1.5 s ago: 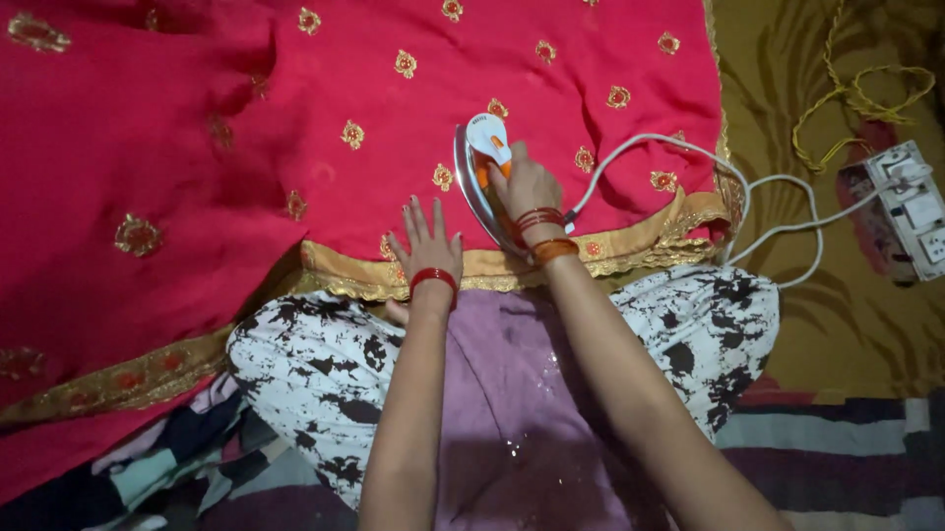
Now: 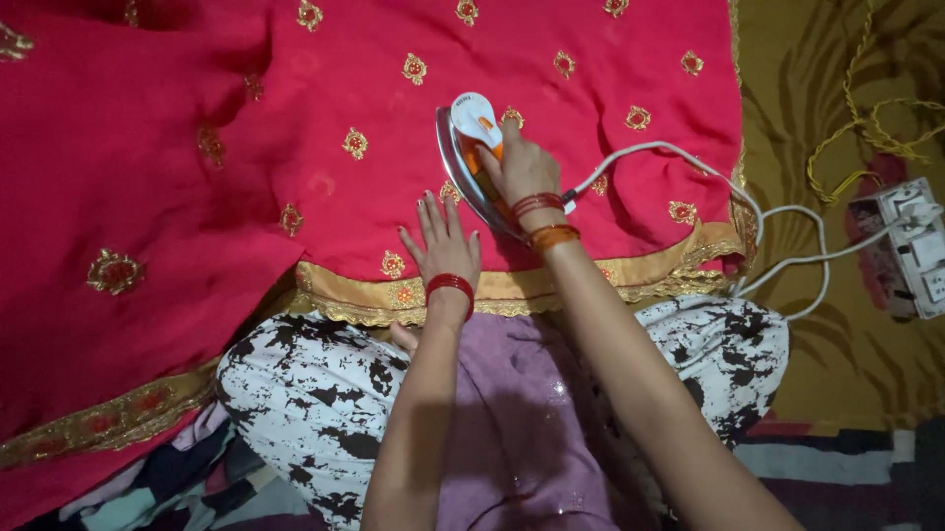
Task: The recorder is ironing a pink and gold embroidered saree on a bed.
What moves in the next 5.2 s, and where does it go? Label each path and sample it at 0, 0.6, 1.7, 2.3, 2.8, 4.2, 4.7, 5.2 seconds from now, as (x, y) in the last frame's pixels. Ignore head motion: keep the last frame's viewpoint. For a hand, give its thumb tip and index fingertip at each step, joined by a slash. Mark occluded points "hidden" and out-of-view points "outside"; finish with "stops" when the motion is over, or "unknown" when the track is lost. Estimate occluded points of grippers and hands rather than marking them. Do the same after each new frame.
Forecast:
orange and white electric iron: (478, 159) (481, 154) (481, 172) (486, 169) (485, 148) (487, 156) (490, 162) (495, 184)
right hand: (479, 147)/(508, 131) (482, 143)/(509, 125) (481, 163)/(508, 149) (482, 159)/(511, 147) (480, 133)/(510, 126) (490, 145)/(513, 127) (496, 151)/(518, 135) (502, 177)/(525, 163)

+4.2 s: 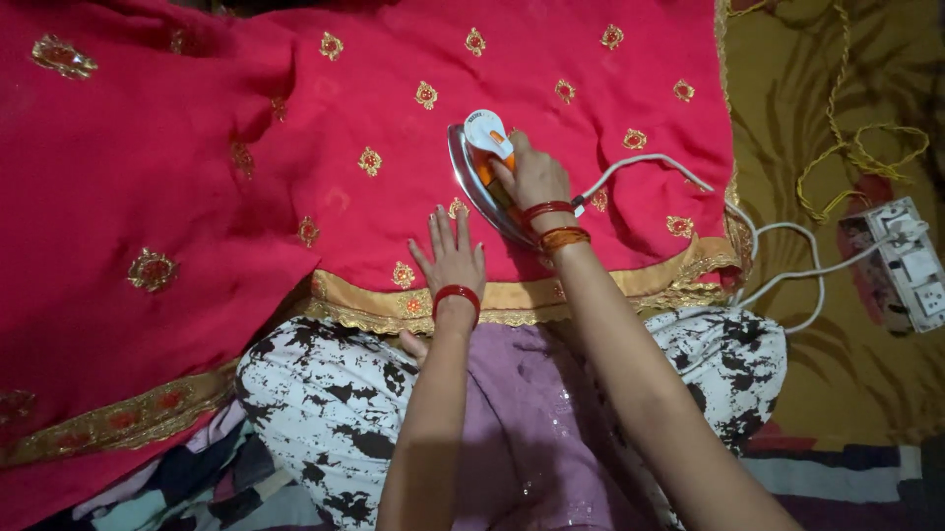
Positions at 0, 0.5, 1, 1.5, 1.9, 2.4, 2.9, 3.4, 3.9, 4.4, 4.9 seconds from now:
orange and white electric iron: (492, 173) (494, 178) (499, 199) (499, 184) (497, 190) (496, 198) (496, 187) (493, 176) (495, 195) (543, 214) (570, 186)
right hand: (495, 161)/(517, 145) (500, 167)/(521, 153) (506, 192)/(528, 179) (504, 177)/(526, 159) (503, 180)/(523, 163) (504, 191)/(524, 175) (502, 181)/(519, 159) (503, 172)/(520, 150) (506, 191)/(520, 170) (540, 202)/(557, 182) (570, 176)/(595, 173)

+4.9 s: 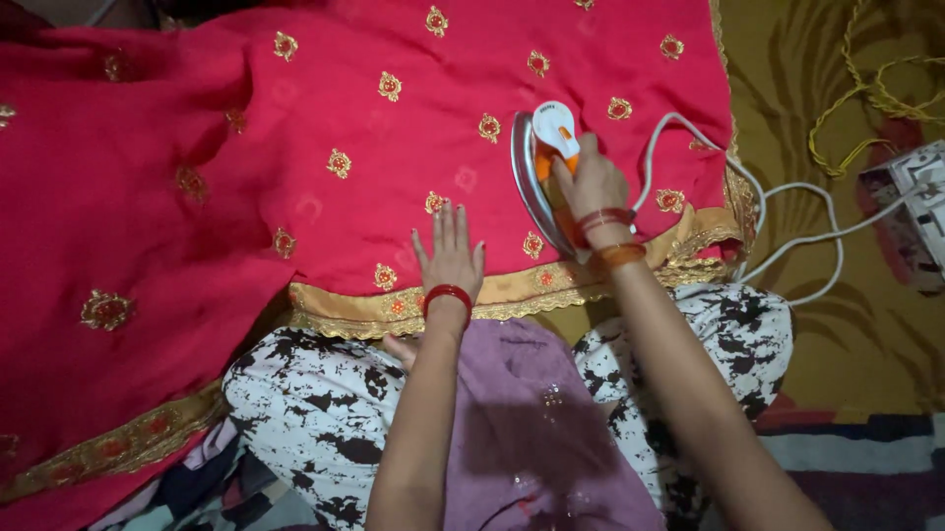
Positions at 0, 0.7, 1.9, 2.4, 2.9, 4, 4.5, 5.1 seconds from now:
orange and white electric iron: (554, 170) (543, 147) (539, 158) (539, 170) (538, 160) (538, 161) (537, 160) (535, 151)
right hand: (552, 159)/(579, 153) (546, 135)/(572, 126) (543, 148)/(568, 139) (545, 161)/(570, 150) (544, 149)/(566, 135) (544, 155)/(568, 142) (546, 150)/(566, 136) (546, 145)/(566, 129)

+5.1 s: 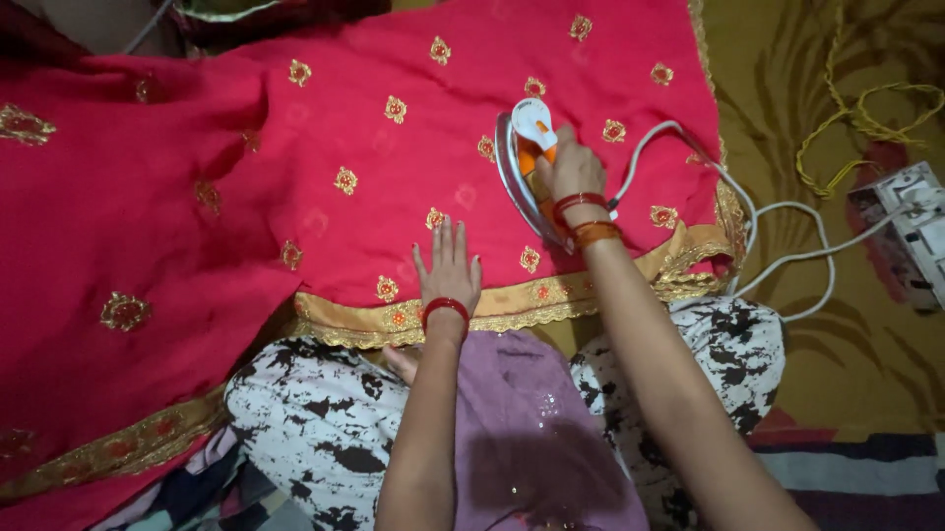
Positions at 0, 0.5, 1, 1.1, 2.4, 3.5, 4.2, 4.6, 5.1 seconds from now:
orange and white electric iron: (533, 165) (533, 156) (534, 172) (533, 165) (558, 214) (827, 135) (794, 109) (805, 110) (805, 110)
left hand: (478, 256)/(458, 220) (478, 257)/(457, 221) (478, 255)/(457, 219) (478, 255)/(457, 219) (472, 254)/(453, 217) (463, 261)/(446, 222) (480, 274)/(459, 237) (489, 313)/(476, 251) (470, 286)/(470, 274)
right hand: (544, 160)/(563, 144) (540, 151)/(559, 138) (541, 169)/(562, 155) (541, 161)/(562, 147) (571, 207)/(581, 183) (790, 160)/(814, 159) (764, 147)/(813, 152) (545, 245)/(542, 236) (500, 278)/(507, 261)

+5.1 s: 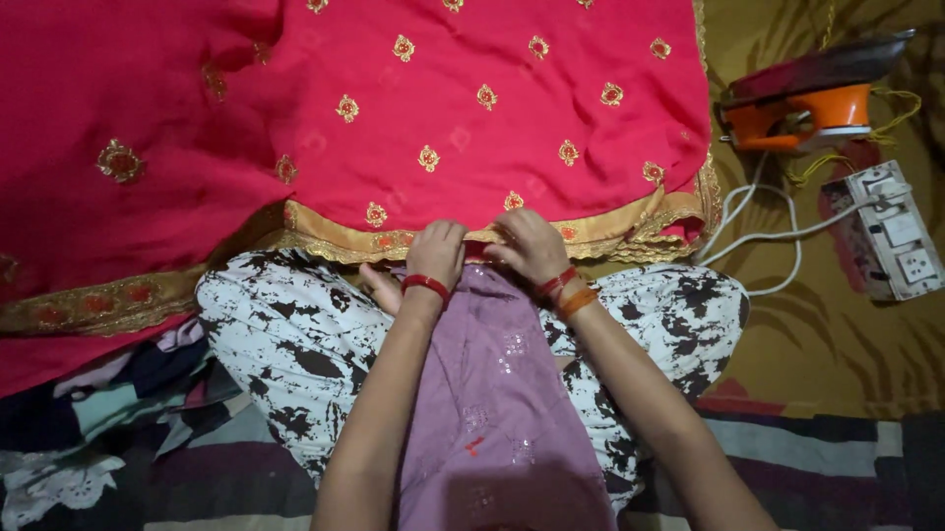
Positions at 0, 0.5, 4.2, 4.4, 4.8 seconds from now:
pink and gold embroidered saree: (341, 139) (345, 135) (447, 72) (440, 58) (373, 83)
left hand: (463, 245)/(464, 233) (471, 236)/(466, 234) outside (617, 75)/(614, 64) (483, 180)/(489, 143)
right hand: (491, 237)/(501, 222) (483, 272)/(496, 251) (729, 123)/(741, 117) (729, 89)/(743, 79) (546, 166)/(541, 147)

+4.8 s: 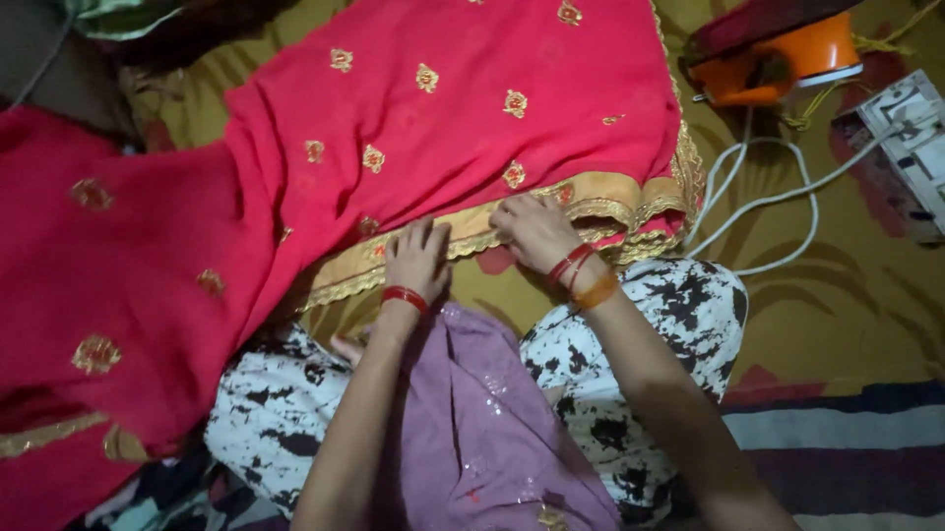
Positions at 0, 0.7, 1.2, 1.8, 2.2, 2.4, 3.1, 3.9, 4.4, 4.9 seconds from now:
pink and gold embroidered saree: (314, 187) (291, 209) (285, 221) (265, 221) (267, 228) (274, 222) (269, 221) (251, 230) (245, 227) (258, 224)
left hand: (448, 264)/(444, 226) (402, 274)/(411, 256) (397, 282)/(388, 269) (326, 291)/(347, 261) (314, 296)/(319, 280) (309, 311)/(317, 296) (331, 330)/(331, 316) (244, 316)/(258, 296) (270, 321)/(272, 315) (399, 264)/(394, 227)
right hand: (507, 242)/(497, 224) (549, 212)/(538, 215) (524, 226)/(520, 213) (542, 256)/(525, 227) (569, 218)/(573, 201) (570, 236)/(563, 210) (590, 207)/(588, 202) (626, 212)/(622, 198) (673, 177)/(660, 160) (632, 239)/(609, 209)

